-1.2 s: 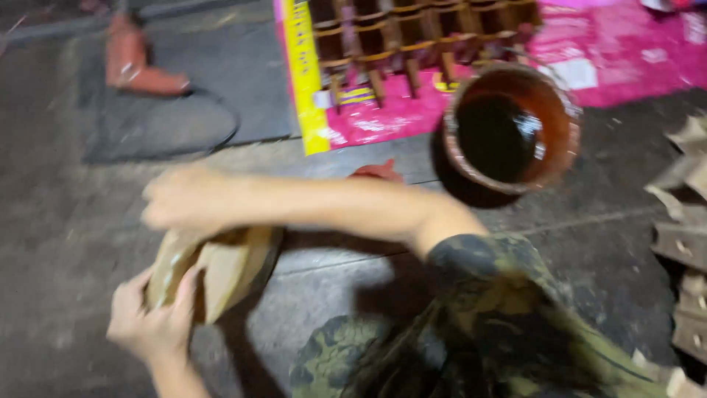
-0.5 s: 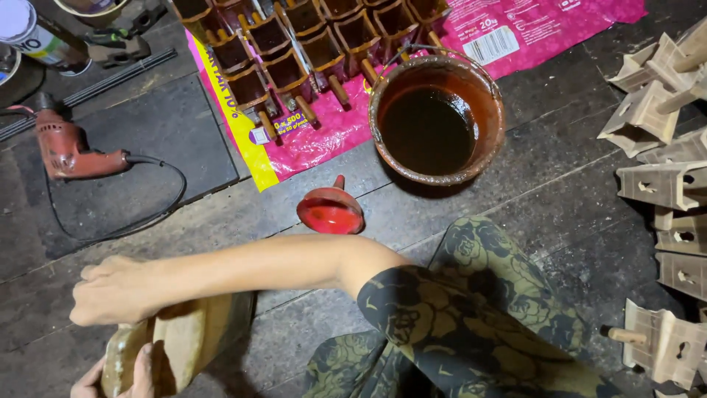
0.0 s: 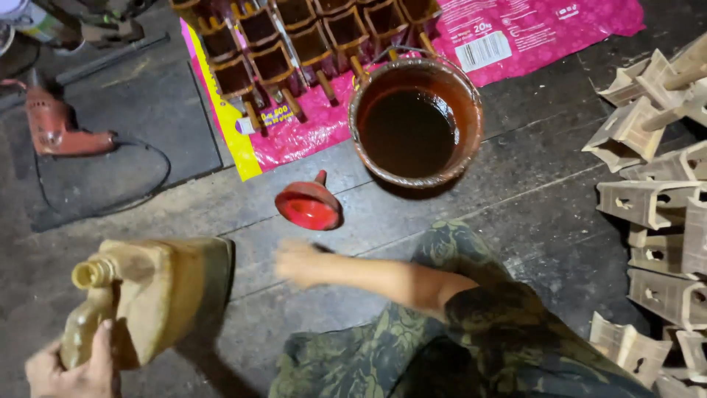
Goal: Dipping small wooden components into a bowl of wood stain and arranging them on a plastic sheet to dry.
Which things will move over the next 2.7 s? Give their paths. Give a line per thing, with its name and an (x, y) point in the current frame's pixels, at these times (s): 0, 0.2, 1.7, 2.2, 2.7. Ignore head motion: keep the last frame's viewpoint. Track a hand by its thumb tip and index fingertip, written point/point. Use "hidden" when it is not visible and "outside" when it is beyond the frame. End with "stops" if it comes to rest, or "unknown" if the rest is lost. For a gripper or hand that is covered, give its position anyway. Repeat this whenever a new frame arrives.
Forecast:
yellowish plastic jerrycan: (149, 296) (158, 304) (265, 269) (337, 233) (356, 212)
left hand: (110, 327)/(80, 345) (112, 331)/(72, 356) (288, 318)/(205, 271) (363, 265)/(298, 191) (380, 235)/(317, 165)
right hand: (294, 286)/(282, 279) (346, 263)/(340, 262) (313, 269)/(296, 241) (378, 239)/(363, 229) (393, 222)/(362, 221)

